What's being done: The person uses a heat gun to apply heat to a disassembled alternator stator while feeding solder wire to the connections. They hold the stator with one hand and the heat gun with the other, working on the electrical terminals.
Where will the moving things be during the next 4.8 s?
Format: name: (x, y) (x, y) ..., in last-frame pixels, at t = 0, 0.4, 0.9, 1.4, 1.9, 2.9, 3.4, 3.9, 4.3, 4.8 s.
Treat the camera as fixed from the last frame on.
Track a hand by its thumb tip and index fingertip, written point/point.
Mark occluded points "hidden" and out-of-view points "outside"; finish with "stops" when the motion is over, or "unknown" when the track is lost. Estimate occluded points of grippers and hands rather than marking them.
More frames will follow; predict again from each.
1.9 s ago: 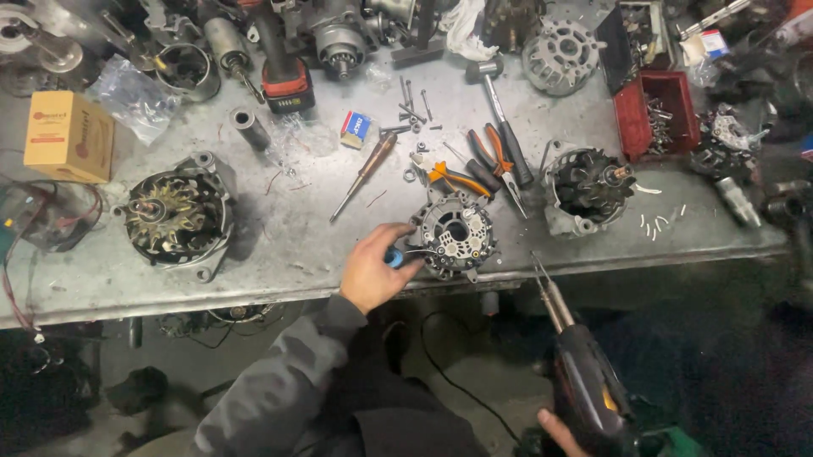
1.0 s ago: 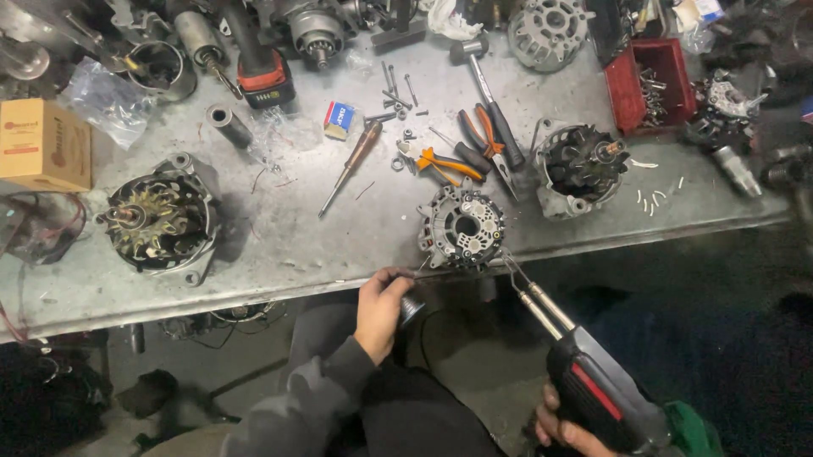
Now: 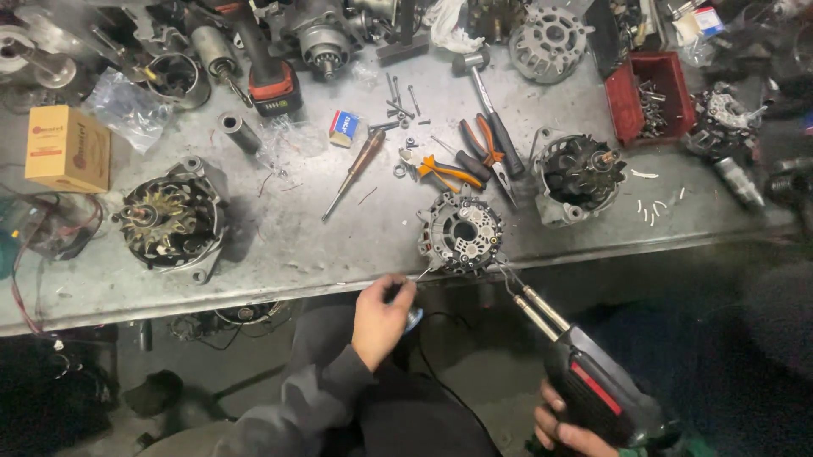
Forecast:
black and red soldering gun: (594, 381) (589, 379) (581, 374) (576, 373) (569, 374) stops
blue spool of solder wire: (412, 316) (421, 386) (430, 448) (418, 429) (411, 279) (421, 277) (422, 276) (427, 279) stops
left hand: (410, 285)/(410, 287) (431, 358)/(429, 359) (440, 420)/(445, 414) (439, 394)/(440, 391) (426, 268)/(425, 258) (437, 266)/(433, 259) (436, 266)/(432, 260) (440, 270)/(436, 263) stops
right hand: (561, 432)/(564, 360) (551, 427)/(561, 361) (551, 425)/(554, 359) (547, 424)/(553, 358) (536, 423)/(545, 357) (541, 425)/(546, 359) stops

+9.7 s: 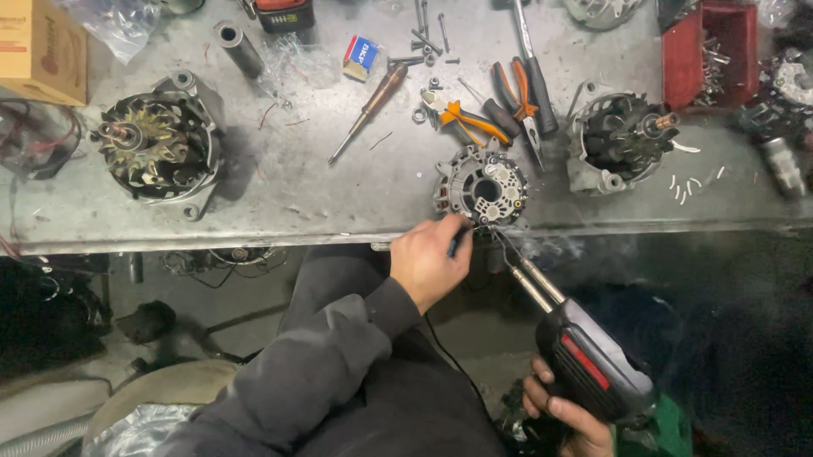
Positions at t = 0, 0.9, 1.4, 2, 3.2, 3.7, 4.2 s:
blue spool of solder wire: (455, 244) (456, 245) (461, 243) (460, 243) (428, 278) (427, 268) (414, 264)
left hand: (469, 234)/(464, 225) (473, 235)/(466, 226) (474, 235)/(467, 226) (470, 234)/(462, 224) (426, 299)/(441, 227) (424, 295)/(417, 233) (428, 266)/(431, 234)

